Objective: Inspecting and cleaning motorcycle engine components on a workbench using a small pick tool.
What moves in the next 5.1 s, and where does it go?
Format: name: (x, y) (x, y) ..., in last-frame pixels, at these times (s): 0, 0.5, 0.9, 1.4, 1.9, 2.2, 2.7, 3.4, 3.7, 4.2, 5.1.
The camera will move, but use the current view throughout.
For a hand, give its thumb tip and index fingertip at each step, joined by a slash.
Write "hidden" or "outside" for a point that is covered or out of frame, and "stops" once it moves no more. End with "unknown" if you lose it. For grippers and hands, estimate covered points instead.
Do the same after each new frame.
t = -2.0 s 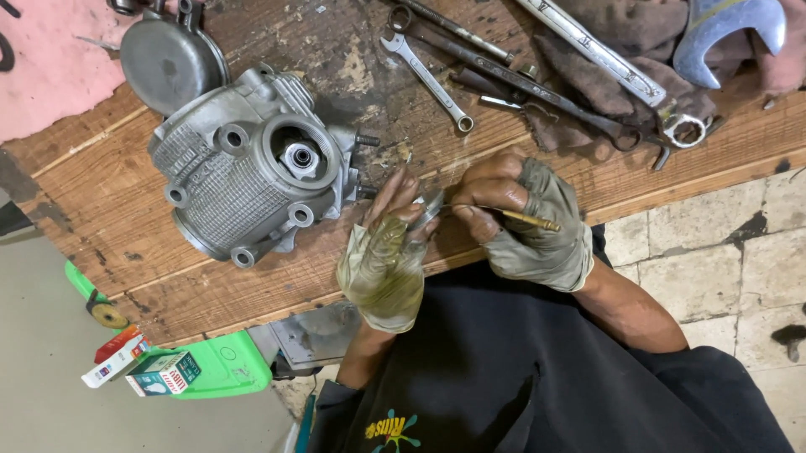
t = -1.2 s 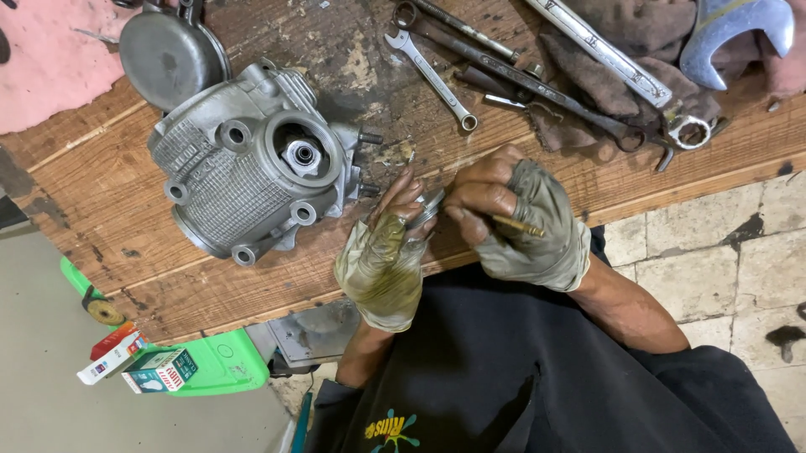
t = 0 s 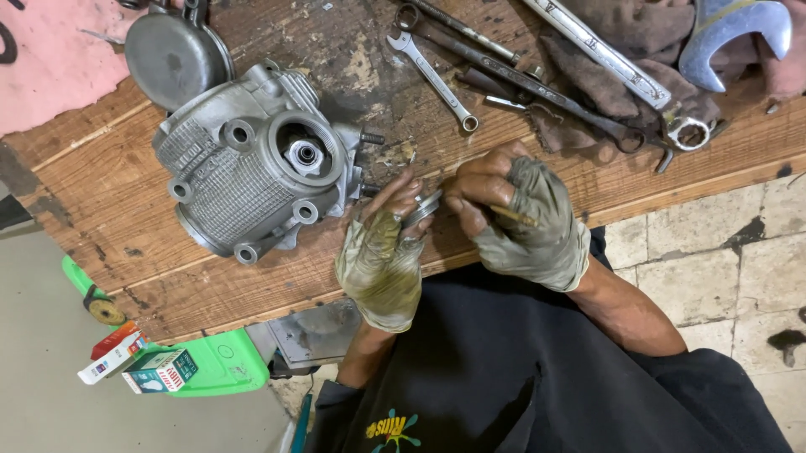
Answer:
round silver metal cap: (423, 208) (426, 202) (426, 194) (425, 191) (421, 191) (422, 192) (424, 193) (420, 198) (416, 206) (407, 207) (440, 193)
thin brass-handled pick tool: (494, 208) (509, 211) (496, 217) (504, 191) (500, 204) (494, 207) (500, 203) (497, 198) (485, 214) (482, 200) (416, 136)
dirty grey-brown rag: (607, 83) (607, 83) (607, 83) (607, 83) (607, 83) (607, 83) (607, 83) (607, 83) (607, 83) (607, 83) (638, 47)
left hand: (440, 214)/(412, 194) (442, 200)/(419, 195) (436, 203)/(419, 195) (419, 207)/(416, 195) (400, 201)/(409, 197) (404, 203)/(410, 196) (403, 204)/(412, 200) (439, 212)/(410, 211) (419, 213)/(404, 204) (410, 215)/(395, 209) (416, 210)/(419, 154)
right hand: (451, 192)/(449, 195) (456, 192)/(457, 197) (457, 200)/(457, 201) (459, 176)/(454, 180) (450, 185)/(449, 192) (447, 189)/(446, 198) (450, 186)/(448, 195) (452, 182)/(448, 189) (439, 198)/(438, 202) (448, 185)/(444, 189) (653, 8)/(654, 10)

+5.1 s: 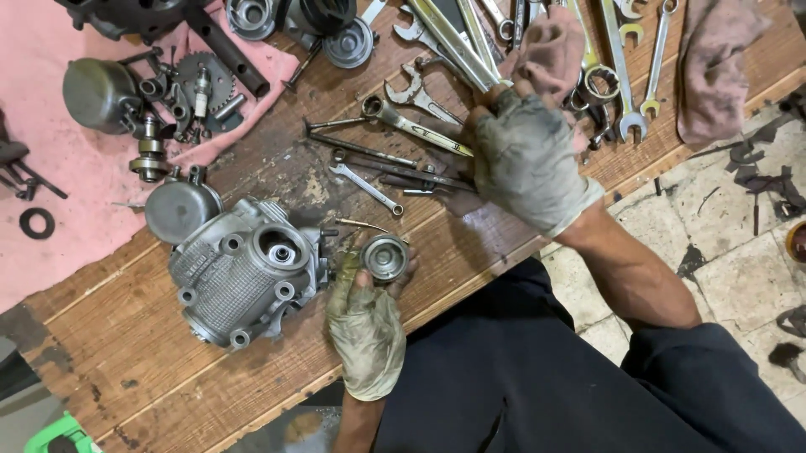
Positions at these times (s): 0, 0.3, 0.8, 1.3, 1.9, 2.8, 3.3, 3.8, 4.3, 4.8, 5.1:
round silver metal cap: (385, 258) (395, 257) (404, 256) (404, 245) hidden hidden hidden (412, 274) (402, 281) (418, 283) (410, 278)
dirty grey-brown rag: (476, 141) (462, 118) (488, 100) (483, 58) (415, 209) (444, 196) (446, 197) (448, 206) (447, 211) (454, 220) (444, 218)
left hand: (367, 270)/(366, 236) (369, 273)/(371, 229) (385, 270)/(387, 220) (394, 261)/(395, 215) (400, 290)/(390, 275) (425, 284)/(399, 261) (442, 293)/(404, 266) (442, 293)/(395, 256) (434, 298)/(379, 254) (432, 287)/(404, 259) (429, 300)/(401, 262)
right hand: (474, 121)/(477, 122) (482, 101)/(486, 105) (527, 51)/(520, 49) (546, 26)/(520, 14) (416, 284)/(391, 274) (419, 275)/(429, 267) (420, 268)/(431, 264) (422, 240)/(433, 242) (408, 291)/(411, 281) (421, 279)/(427, 278) (417, 283)/(423, 284)

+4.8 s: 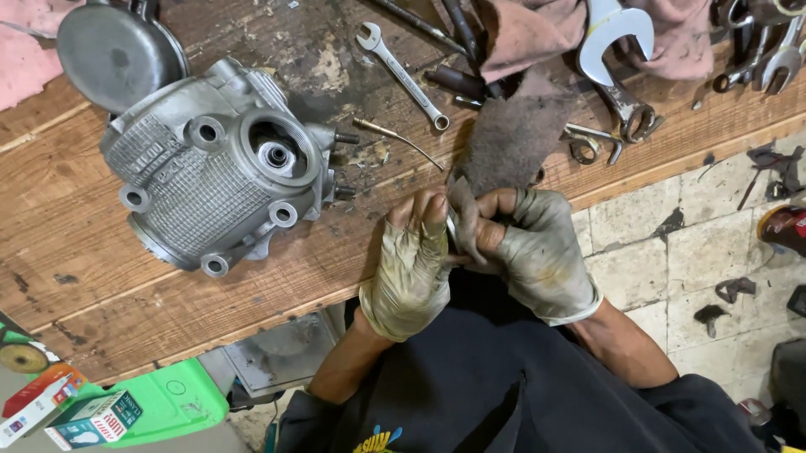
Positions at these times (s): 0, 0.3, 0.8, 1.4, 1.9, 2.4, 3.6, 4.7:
round silver metal cap: (452, 230) (444, 222) (449, 227) (454, 233) (448, 233) (443, 229) (436, 220) (444, 227)
dirty grey-brown rag: (506, 154) (498, 149) (499, 149) (502, 165) (499, 164) (497, 160) (492, 177) (493, 159)
left hand: (466, 237)/(443, 197) (463, 253)/(437, 199) (479, 239)/(461, 195) (477, 259)/(448, 198) (463, 263)/(441, 210) (452, 255)/(434, 200) (467, 242)/(425, 180) (450, 242)/(445, 204)
right hand: (452, 222)/(458, 222) (453, 231)/(459, 233) (458, 212)/(464, 223) (462, 244)/(465, 237) (454, 244)/(459, 252) (446, 242)/(461, 260) (478, 204)/(475, 204) (448, 214)/(451, 225)

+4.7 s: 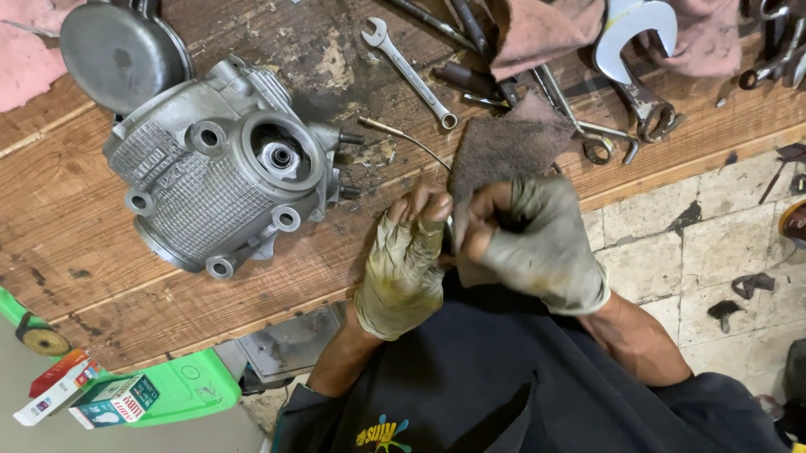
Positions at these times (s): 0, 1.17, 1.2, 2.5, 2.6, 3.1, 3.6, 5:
round silver metal cap: (450, 230) (414, 225) (414, 224) (421, 225) (422, 226) (421, 226) (417, 220) (418, 219)
thin brass-handled pick tool: (405, 137) (421, 122) (422, 121) (453, 228) (450, 235) (450, 236) (446, 266) (486, 295)
left hand: (456, 245)/(451, 207) (439, 256)/(393, 195) (441, 254)/(395, 195) (444, 255)/(405, 193) (444, 255)/(404, 194) (444, 253)/(401, 195) (441, 240)/(404, 194) (437, 236)/(402, 185)
right hand: (454, 218)/(457, 229) (469, 139)/(424, 116) (465, 140)/(434, 129) (435, 228)/(432, 217) (422, 241)/(431, 219) (420, 243)/(430, 223) (455, 257)/(464, 269) (455, 241)/(445, 246)

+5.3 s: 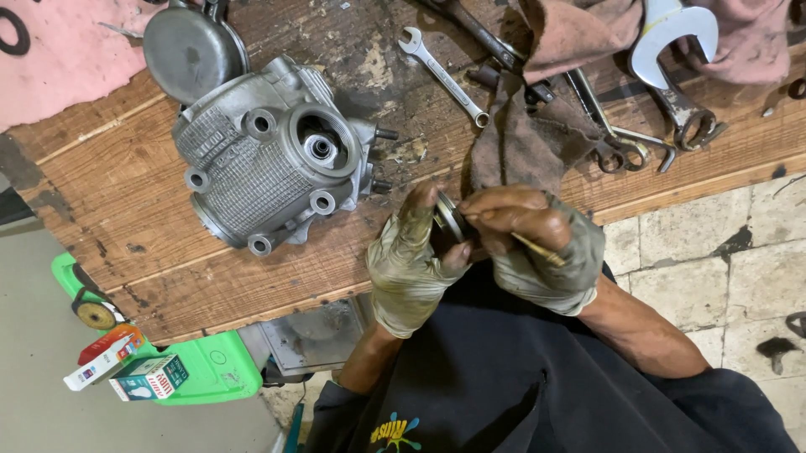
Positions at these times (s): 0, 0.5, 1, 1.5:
thin brass-handled pick tool: (520, 240) (520, 278) (518, 277) (550, 208)
right hand: (470, 225)/(477, 220) (474, 229)/(475, 230) (463, 243)/(475, 234) (508, 204)/(530, 206)

